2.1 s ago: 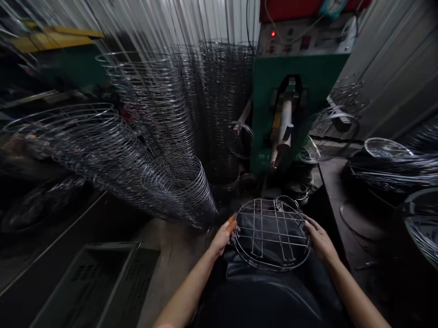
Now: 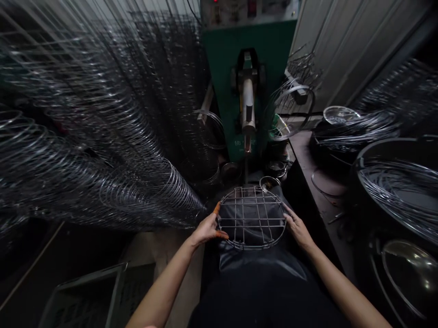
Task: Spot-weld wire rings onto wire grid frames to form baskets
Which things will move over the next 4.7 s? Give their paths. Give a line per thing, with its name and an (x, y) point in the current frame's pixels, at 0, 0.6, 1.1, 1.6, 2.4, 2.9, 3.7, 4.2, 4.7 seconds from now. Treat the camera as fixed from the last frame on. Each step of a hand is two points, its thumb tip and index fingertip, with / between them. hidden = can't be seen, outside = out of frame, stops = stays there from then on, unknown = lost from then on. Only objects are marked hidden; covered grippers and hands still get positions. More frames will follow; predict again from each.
thin wire ring: hidden (206, 199) (249, 198) (253, 205) (253, 214) (253, 216) hidden hidden hidden
thin wire ring: hidden hidden hidden hidden hidden hidden (435, 206) outside (273, 205)
left hand: (228, 237)/(219, 202) (177, 196)/(179, 189) (205, 195)/(209, 190) (213, 202)/(214, 194) (223, 206)/(222, 198) (222, 209)/(222, 200) unknown
right hand: (284, 212)/(281, 203) (293, 197)/(290, 189) (291, 196)/(288, 184) (291, 197)/(286, 191) (285, 203)/(281, 194) (284, 203)/(280, 196) outside outside (306, 189)/(299, 185)

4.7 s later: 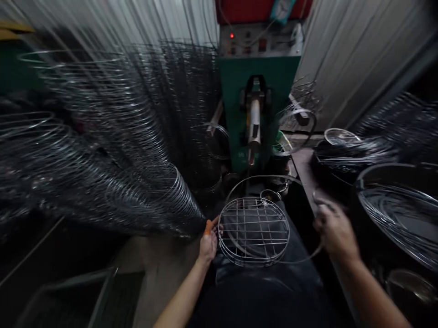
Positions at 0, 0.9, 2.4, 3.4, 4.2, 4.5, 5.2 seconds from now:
round wire grid basket frame: (254, 230) (254, 231) (250, 232) (252, 233) (245, 190) (243, 190) (247, 190)
thin wire ring: (272, 220) (253, 229) (251, 233) hidden hidden hidden hidden
left hand: (211, 219)/(220, 218) (221, 222)/(222, 215) (229, 259)/(220, 220) (266, 208)/(266, 208) (250, 208)/(248, 171) (248, 202)/(246, 172) (250, 196)/(246, 169)
right hand: (306, 206)/(299, 201) (281, 219)/(277, 214) (282, 235)/(280, 224) (293, 230)/(288, 229) (267, 215)/(260, 212) (257, 194)/(250, 193) (254, 191)/(250, 191)

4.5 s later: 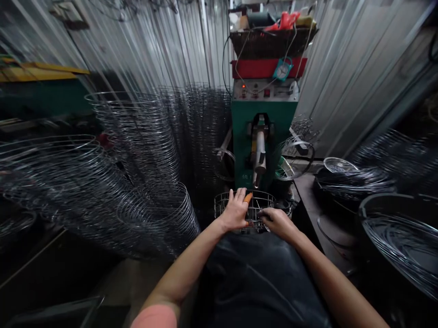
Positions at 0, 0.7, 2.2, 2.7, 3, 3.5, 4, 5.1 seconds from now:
round wire grid basket frame: (246, 212) (250, 210) (251, 192) (252, 198) (246, 197) stops
left hand: (253, 225)/(251, 194) (254, 218)/(250, 191) (252, 195)/(249, 174) (252, 195)/(245, 174) (234, 215)/(223, 203) (233, 233)/(229, 227) stops
right hand: (261, 217)/(255, 215) (258, 213)/(254, 213) (263, 188)/(260, 189) (267, 204)/(265, 195) (380, 295)/(372, 284) outside outside (346, 243)/(351, 248)

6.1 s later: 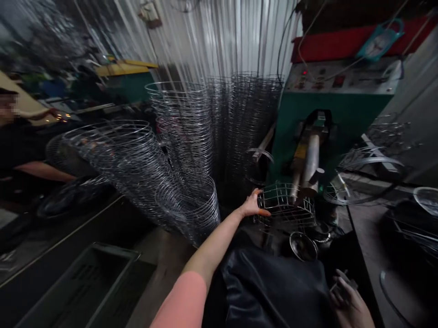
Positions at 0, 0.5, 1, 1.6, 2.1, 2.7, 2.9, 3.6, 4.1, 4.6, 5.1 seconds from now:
round wire grid basket frame: (284, 221) (285, 237) (294, 245) (290, 234) (290, 226) (288, 211) (288, 209) (285, 209) (293, 240) (291, 235) (290, 228)
bunch of short wire pieces: (340, 284) (320, 286) (297, 253) (297, 240) (298, 230) (320, 258) (325, 274) (323, 292) (296, 245) (297, 241) (300, 231)
right hand: (335, 281)/(334, 274) (316, 293)/(311, 285) (292, 255)/(287, 249) (298, 244)/(289, 239) (298, 232)/(289, 226) (312, 253)/(309, 250) (321, 264)/(320, 262) (320, 294)/(318, 284) (294, 245)/(288, 240) (294, 242)/(288, 239) (295, 229)/(289, 226)

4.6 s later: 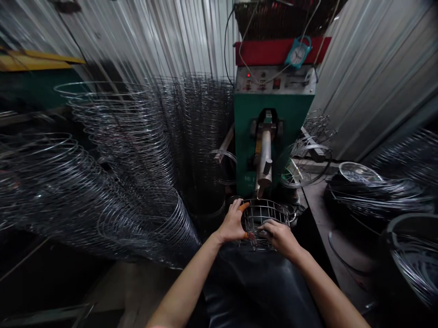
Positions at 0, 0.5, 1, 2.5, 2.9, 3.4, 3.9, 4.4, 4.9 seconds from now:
round wire grid basket frame: (260, 224) (258, 218) (256, 202) (249, 231) (252, 227) (254, 219) (252, 212) (252, 203) (253, 208)
bunch of short wire pieces: (264, 229) (266, 219) (284, 238) (265, 241) (262, 233) (262, 221) (263, 209) (278, 242) (287, 261)
left hand: (253, 237)/(249, 203) (253, 226)/(248, 195) (253, 213)/(246, 186) (246, 247)/(245, 212) (252, 239)/(251, 206) (254, 227)/(251, 197) (255, 217)/(250, 190) (254, 208)/(247, 185) (254, 209)/(247, 186)
right hand: (262, 230)/(256, 230) (261, 219)/(256, 217) (285, 240)/(281, 234) (259, 253)/(255, 249) (266, 240)/(253, 232) (262, 224)/(253, 221) (262, 213)/(256, 209) (276, 241)/(276, 241) (286, 253)/(286, 254)

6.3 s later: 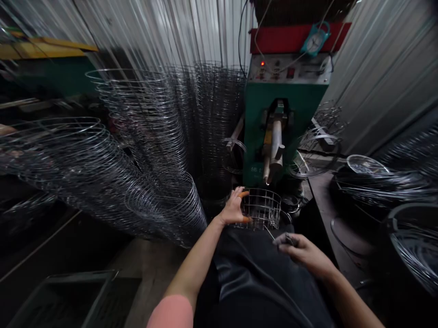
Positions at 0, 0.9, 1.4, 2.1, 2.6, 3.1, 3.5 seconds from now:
round wire grid basket frame: (256, 210) (259, 210) (260, 206) (262, 197) (259, 194) (260, 190) (261, 188)
bunch of short wire pieces: (281, 240) (270, 215) (268, 211) (271, 195) (284, 224) (287, 233) (300, 249)
left hand: (252, 221)/(248, 192) (261, 221)/(262, 193) (261, 215)/(262, 188) (263, 201)/(262, 178) (264, 199)/(261, 175) (266, 190)/(260, 171) (249, 201)/(242, 172)
right hand: (278, 245)/(273, 244) (274, 225)/(261, 212) (272, 215)/(261, 209) (271, 199)/(263, 195) (279, 221)/(277, 221) (282, 231)/(282, 229) (300, 243)/(299, 242)

